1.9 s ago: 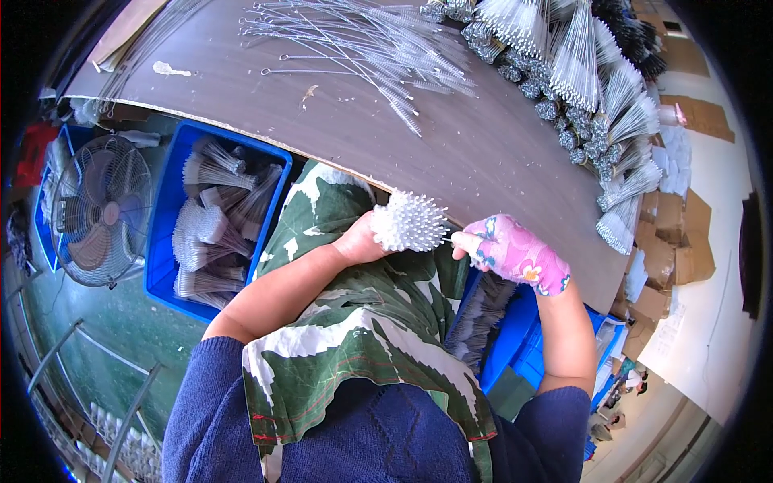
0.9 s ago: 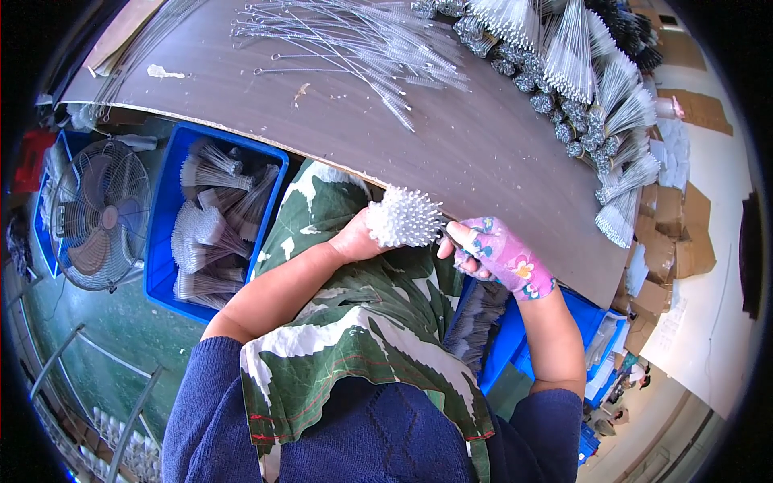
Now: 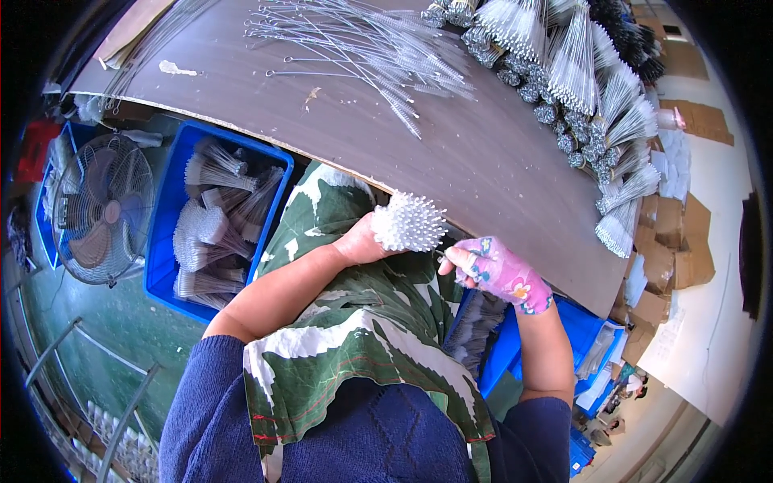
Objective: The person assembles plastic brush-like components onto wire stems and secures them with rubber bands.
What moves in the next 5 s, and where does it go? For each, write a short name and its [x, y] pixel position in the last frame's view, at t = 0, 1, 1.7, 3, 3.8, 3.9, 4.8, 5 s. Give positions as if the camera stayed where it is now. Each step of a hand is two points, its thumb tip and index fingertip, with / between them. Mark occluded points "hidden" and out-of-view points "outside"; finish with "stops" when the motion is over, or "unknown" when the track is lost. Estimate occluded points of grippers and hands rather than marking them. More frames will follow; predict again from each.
bundle of white wire-stem brushes: [409, 225] [413, 216] [406, 229] [416, 232] [411, 222] [415, 223] [414, 216] [408, 207]
blue-handled thread snips: [448, 256] [475, 219] [465, 239] [523, 233] [563, 242] [558, 246] [510, 349] [553, 274]
single wire-stem brush: hidden hidden hidden [464, 222] [486, 220] [500, 217] [463, 280] [518, 238]
left hand: [411, 246]/[419, 230] [401, 236]/[416, 214] [406, 238]/[413, 225] [411, 244]/[419, 235] [404, 233]/[407, 218] [407, 232]/[410, 217] stops
right hand: [449, 249]/[447, 273] [463, 222]/[453, 208] [446, 239]/[447, 222] [500, 229]/[506, 211] [532, 228]/[545, 231] [555, 217]/[563, 220] [561, 289]/[560, 289] [585, 244]/[577, 253]

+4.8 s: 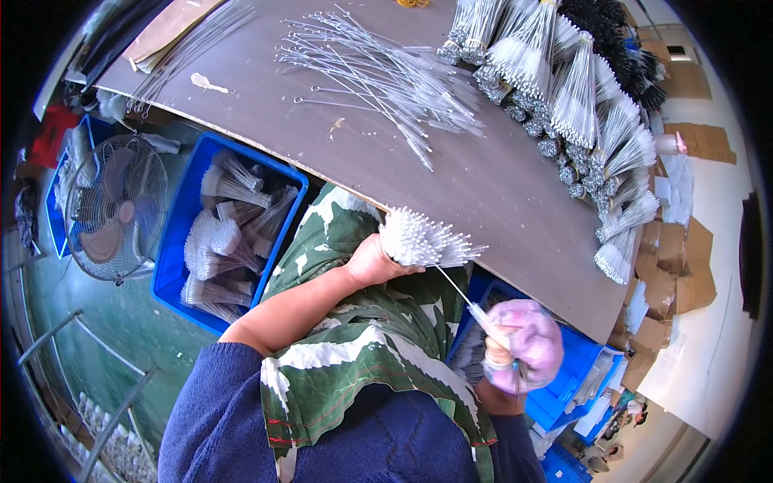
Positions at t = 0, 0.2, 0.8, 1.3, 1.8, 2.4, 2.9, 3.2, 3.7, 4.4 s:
bundle of white wire-stem brushes: [422, 242] [417, 234] [383, 212] [407, 224] [429, 254] [421, 256] [418, 254] [420, 254] [423, 252] [442, 265]
blue-handled thread snips: [507, 363] [550, 298] [518, 340] [503, 197] [474, 269] [481, 277] [471, 264] [462, 259] [467, 259] [483, 302]
single wire-stem brush: [466, 301] [518, 265] [492, 277] hidden hidden hidden hidden hidden hidden hidden
left hand: [420, 269]/[420, 243] [419, 261]/[420, 239] [406, 244]/[401, 214] [416, 256]/[412, 213] [431, 272]/[445, 251] [411, 254]/[419, 249] [410, 256]/[417, 250] [411, 257]/[418, 251] [414, 257]/[420, 250] [431, 275]/[447, 258]
right hand: [554, 309]/[554, 310] [581, 270]/[573, 278] [547, 315]/[536, 321] [512, 138]/[499, 132] [437, 274]/[466, 240] [477, 275]/[477, 249] [478, 269]/[476, 270] [466, 267]/[472, 264] [477, 266]/[482, 264] [457, 298]/[482, 266]

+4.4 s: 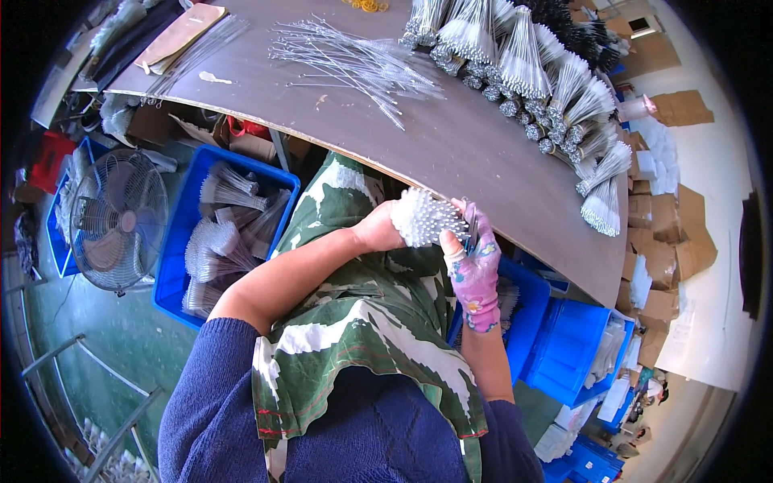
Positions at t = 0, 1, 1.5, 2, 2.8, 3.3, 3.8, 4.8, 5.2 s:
bundle of white wire-stem brushes: [426, 219] [414, 238] [413, 250] [411, 249] [416, 241] [422, 245] [421, 246] [422, 252] [423, 252]
blue-handled thread snips: [469, 237] [461, 230] [450, 247] [455, 271] [443, 255] [441, 261] [439, 267] hidden hidden
left hand: [420, 238]/[434, 221] [417, 252]/[427, 215] [405, 259]/[414, 243] [402, 257]/[409, 245] [407, 253]/[418, 232] [413, 253]/[420, 230] [410, 254]/[413, 237] stops
right hand: [442, 233]/[462, 206] [456, 222]/[443, 212] [455, 250]/[451, 217] [434, 279]/[453, 245] [444, 256]/[445, 267] [440, 257]/[454, 263] [449, 265]/[453, 280] [435, 277]/[452, 283] [442, 277]/[453, 282]

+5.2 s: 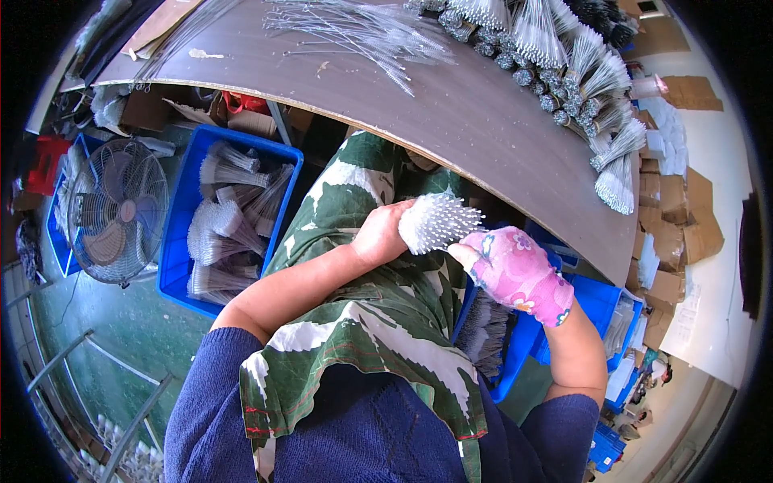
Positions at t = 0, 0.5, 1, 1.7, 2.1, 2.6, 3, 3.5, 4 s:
bundle of white wire-stem brushes: [436, 225] [438, 225] [440, 231] [454, 219] [462, 214] [420, 213] [409, 211] [411, 221] [414, 224]
blue-handled thread snips: hidden hidden hidden [499, 238] [544, 212] [464, 230] [443, 237] [476, 231] [474, 226]
left hand: [421, 231]/[423, 208] [421, 231]/[418, 205] [421, 234]/[422, 206] [436, 227]/[432, 205] [439, 225]/[434, 205] [410, 233]/[415, 190] [417, 232]/[417, 199] [405, 229]/[414, 207] [407, 229]/[412, 218]
right hand: [459, 253]/[470, 258] [458, 257]/[453, 248] [455, 255]/[453, 262] [514, 214]/[485, 235] [533, 204]/[527, 201] [433, 246]/[445, 198] [405, 248]/[431, 213] [453, 235]/[456, 214] [478, 211]/[462, 222]

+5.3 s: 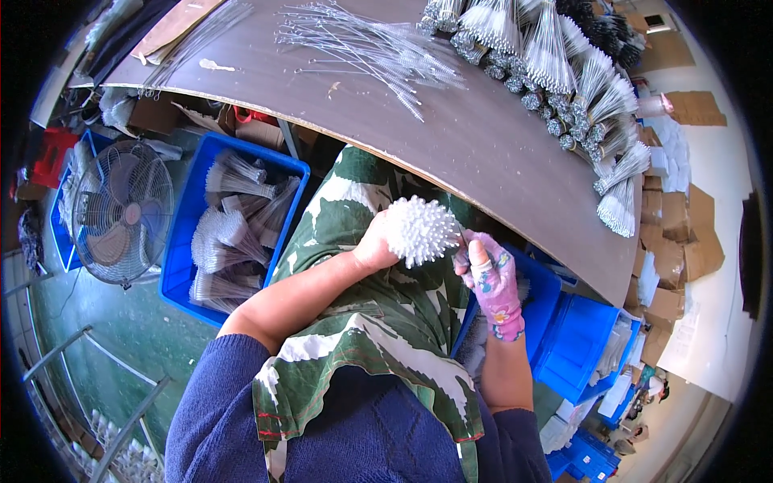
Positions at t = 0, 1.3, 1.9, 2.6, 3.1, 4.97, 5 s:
bundle of white wire-stem brushes: [422, 232] [424, 231] [432, 223] [443, 209] [433, 226] [476, 199] [479, 205]
blue-handled thread snips: [470, 251] [487, 247] [482, 243] [522, 223] [471, 203] [557, 193] [556, 200]
left hand: [422, 239]/[430, 220] [425, 233]/[432, 219] [432, 236]/[441, 213] [450, 256]/[453, 212] [425, 251]/[428, 220] [486, 227]/[485, 216] [487, 236]/[487, 223]
right hand: [474, 241]/[456, 238] [456, 255]/[470, 231] [452, 248]/[468, 217] [501, 214]/[510, 198] [456, 219]/[455, 190] [530, 183]/[542, 178] [532, 191]/[543, 185]

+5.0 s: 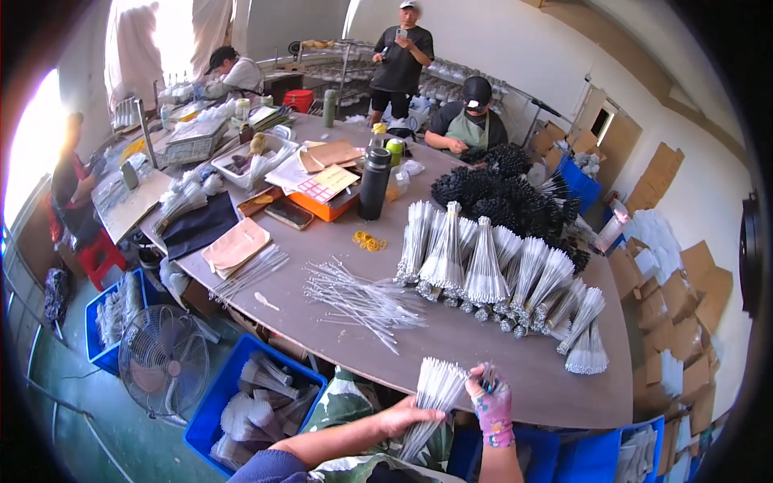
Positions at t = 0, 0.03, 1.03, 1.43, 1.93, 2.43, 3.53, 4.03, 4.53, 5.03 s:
bundle of white wire-stem brushes: [435, 398] [438, 402] [430, 412] [431, 409] [431, 411] [434, 410] [429, 410] [430, 411] [417, 412] [440, 413]
blue-handled thread snips: [488, 380] [488, 385] [486, 404] [486, 393] [495, 400] [480, 389] [480, 385] [481, 386] [488, 399] [459, 366]
left hand: [441, 415]/[445, 408] [443, 420]/[448, 412] [433, 429]/[440, 417] [437, 428]/[443, 415] [434, 427]/[440, 419] [438, 429]/[447, 417] [433, 428]/[441, 417] [434, 431]/[441, 419] [423, 425]/[428, 415] [447, 432]/[450, 414]
right hand: [466, 380]/[475, 374] [469, 385]/[477, 378] [468, 411]/[475, 392] [460, 400]/[471, 393] [466, 409]/[476, 402] [461, 396]/[469, 389] [457, 397]/[462, 385] [458, 395]/[462, 382] [475, 406]/[486, 400] [444, 364]/[448, 362]

